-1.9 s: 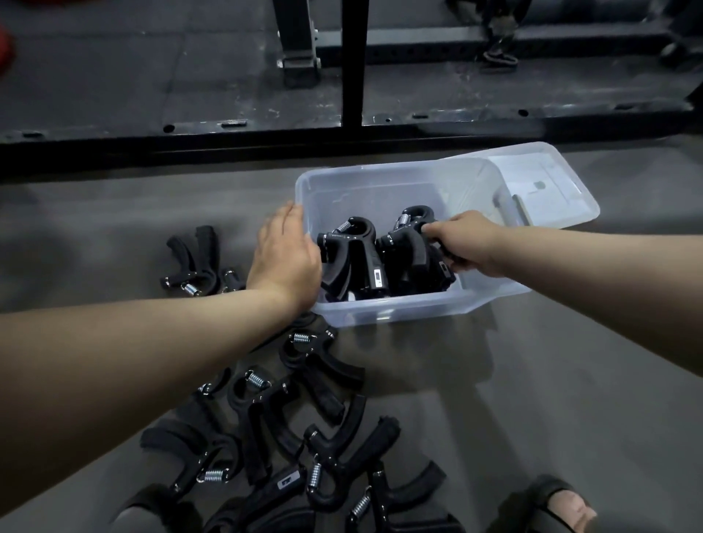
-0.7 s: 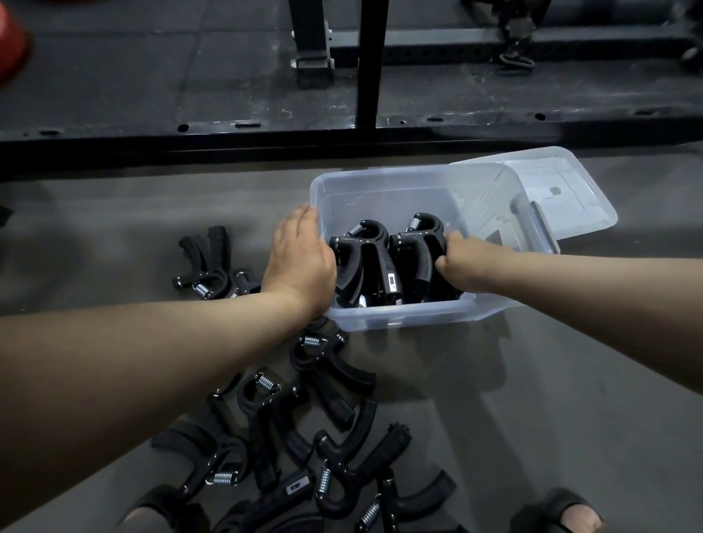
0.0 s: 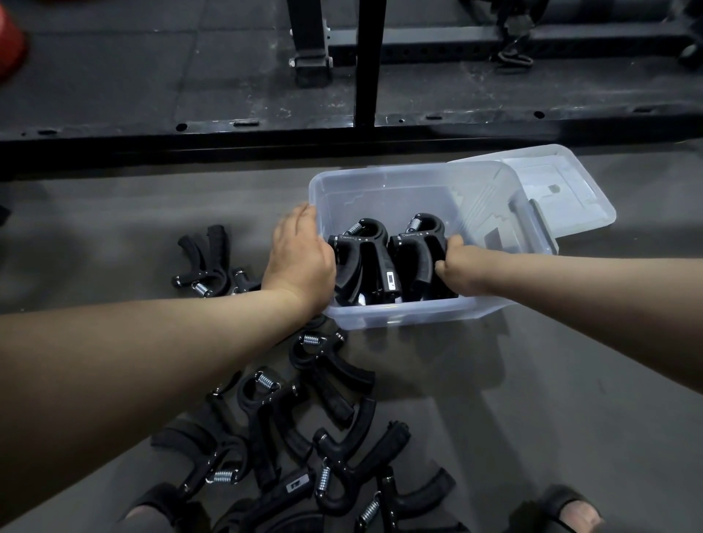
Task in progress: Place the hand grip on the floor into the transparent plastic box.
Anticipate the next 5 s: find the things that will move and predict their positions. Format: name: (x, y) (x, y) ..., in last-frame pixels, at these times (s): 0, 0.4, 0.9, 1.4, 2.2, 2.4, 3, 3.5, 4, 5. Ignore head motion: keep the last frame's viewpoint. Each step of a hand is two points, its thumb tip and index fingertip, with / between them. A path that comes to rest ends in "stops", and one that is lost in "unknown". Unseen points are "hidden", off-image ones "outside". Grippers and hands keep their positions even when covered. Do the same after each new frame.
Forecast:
black hand grip: (425, 256) (426, 256) (427, 257) (418, 226) stops
black hand grip: (404, 503) (404, 503) (404, 503) (404, 503) (418, 470) (441, 430) (422, 421) (415, 331) (367, 250) (359, 254)
left hand: (316, 235)/(306, 204) (315, 235)/(306, 204) (316, 238)/(305, 204) (315, 245)/(308, 207) (316, 249)/(307, 207) (316, 247)/(306, 206) stops
right hand: (443, 263)/(454, 261) (442, 262)/(454, 255) (441, 252)/(452, 243) (441, 335)/(418, 316) (433, 441)/(421, 429) (468, 410)/(443, 391) (467, 446)/(437, 402) (461, 317)/(422, 332) (383, 258)/(375, 255) (369, 258)/(391, 245)

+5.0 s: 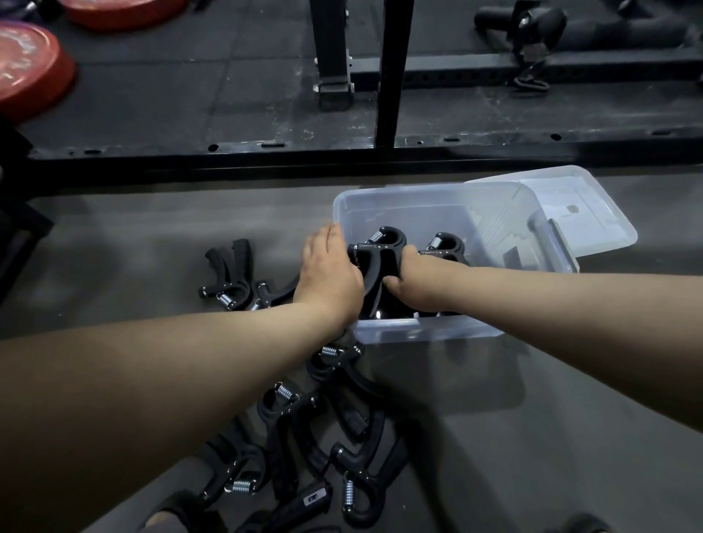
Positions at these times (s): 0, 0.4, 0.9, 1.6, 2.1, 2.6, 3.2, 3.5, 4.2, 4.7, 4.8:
transparent plastic box: (453, 255) (453, 254) (455, 255) (448, 237) (441, 234) stops
black hand grip: (379, 269) (380, 269) (382, 269) (375, 244) stops
black hand grip: (371, 467) (371, 467) (371, 467) (371, 467) (371, 467) (369, 463) (424, 241) (443, 228) (435, 244) stops
left hand: (344, 259)/(330, 220) (345, 257)/(330, 219) (345, 254)/(331, 213) (340, 242)/(327, 200) (334, 235)/(325, 195) stops
right hand: (390, 274)/(410, 261) (400, 266)/(418, 265) (398, 262)/(410, 249) (384, 251)/(387, 238) (415, 455)/(382, 417) (411, 451)/(404, 434) (461, 218)/(449, 261) (462, 211)/(451, 238) (462, 244)/(473, 257) (454, 243)/(468, 246) (456, 242)/(468, 245)

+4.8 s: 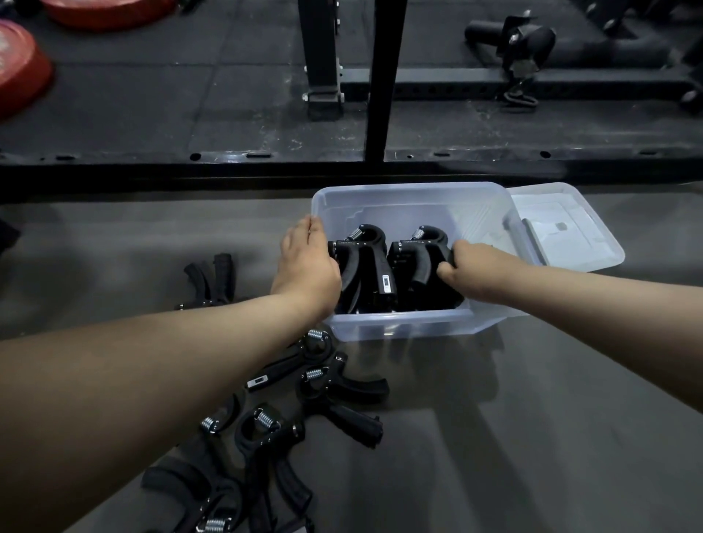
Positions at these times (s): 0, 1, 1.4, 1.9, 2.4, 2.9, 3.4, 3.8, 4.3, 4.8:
transparent plastic box: (425, 257) (426, 256) (429, 256) (431, 256) (429, 254) (428, 253) (429, 255) (428, 256) (405, 253) (373, 269)
black hand grip: (424, 264) (422, 262) (399, 268) stops
black hand grip: (295, 357) (295, 357) (295, 357) (295, 357) (295, 357) (291, 372) (346, 404) (356, 411) (373, 416) (406, 436)
left hand: (322, 254)/(310, 212) (322, 253)/(311, 212) (318, 259)/(310, 212) (318, 256)/(310, 212) (318, 254)/(310, 212) (317, 248)/(311, 207) (317, 251)/(311, 207) (315, 250)/(312, 208) (286, 249)/(292, 208) (255, 280)/(263, 247)
right hand: (446, 264)/(458, 267) (446, 256)/(461, 258) (392, 292)/(392, 280) (312, 400)/(296, 389) (316, 388)/(295, 347) (320, 387)/(299, 367) (334, 386)/(330, 350) (354, 393)/(318, 355) (404, 405)/(346, 380) (427, 445)/(407, 398)

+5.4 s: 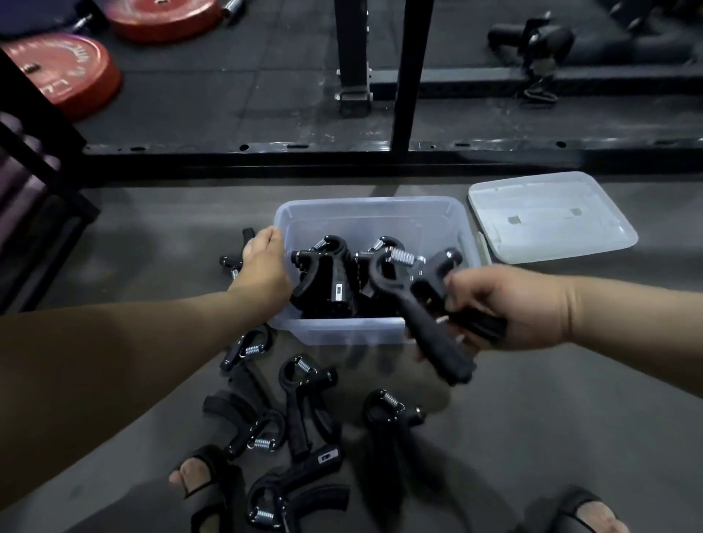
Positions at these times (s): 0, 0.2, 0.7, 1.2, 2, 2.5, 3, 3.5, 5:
transparent plastic box: (379, 268) (379, 268) (381, 266) (381, 266) (379, 266) (377, 265) (379, 265) (383, 265) (395, 252)
black hand grip: (426, 297) (419, 236) (378, 243) (316, 250) (310, 256) (305, 260) (306, 260) (325, 248) (325, 248)
black hand grip: (393, 436) (393, 436) (393, 436) (393, 436) (393, 436) (393, 436) (393, 436) (393, 436) (387, 411)
left hand: (273, 277)/(279, 238) (280, 266)/(279, 233) (277, 265)/(273, 227) (277, 263)/(271, 224) (276, 265)/(272, 225) (277, 265)/(273, 225) (278, 264)/(272, 225) (275, 267)/(274, 227) (294, 257)/(291, 219)
right hand: (452, 315)/(413, 332) (418, 255)/(405, 254) (382, 247)/(367, 259) (335, 250)/(340, 258) (323, 264)/(351, 244) (324, 269)/(343, 252) (325, 273)/(342, 261) (367, 274)/(357, 281) (367, 447)/(409, 397)

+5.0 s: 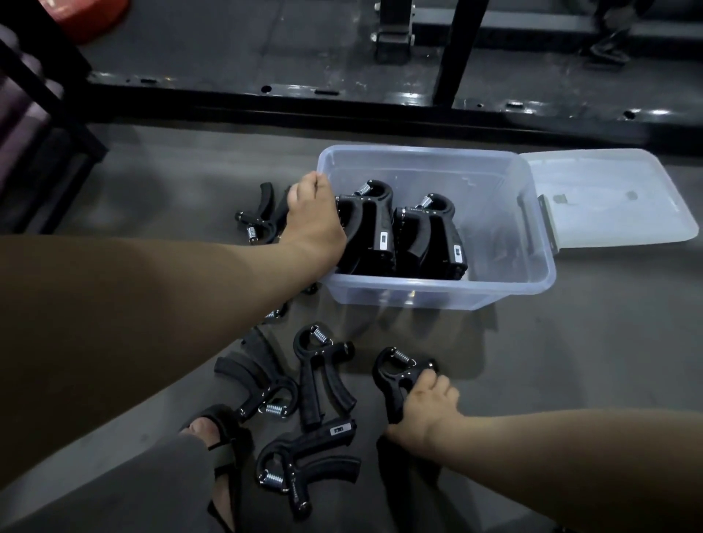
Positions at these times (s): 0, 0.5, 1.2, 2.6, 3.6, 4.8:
black hand grip: (404, 390) (443, 259) (439, 227) (431, 223) (435, 219) (437, 211)
right hand: (382, 424)/(427, 378) (497, 292)/(413, 286) (468, 213)/(463, 231) (441, 228)/(460, 229) (448, 233)/(464, 228) (355, 353)/(336, 337)

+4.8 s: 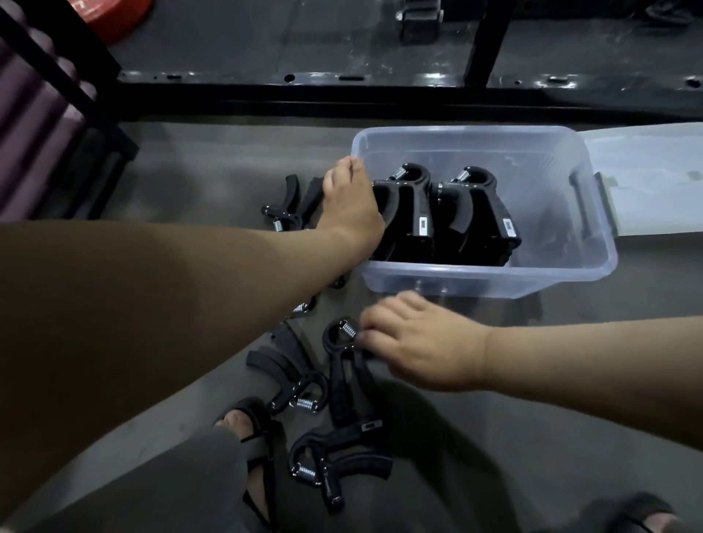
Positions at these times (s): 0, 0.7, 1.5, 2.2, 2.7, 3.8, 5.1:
black hand grip: (350, 365) (348, 360) (457, 284) (446, 176) (403, 196) stops
right hand: (387, 351)/(367, 334) (361, 391)/(346, 364) (470, 272)/(440, 306) (458, 194)/(455, 185) (421, 190)/(439, 210) (419, 209)/(440, 192) (405, 225)/(434, 169)

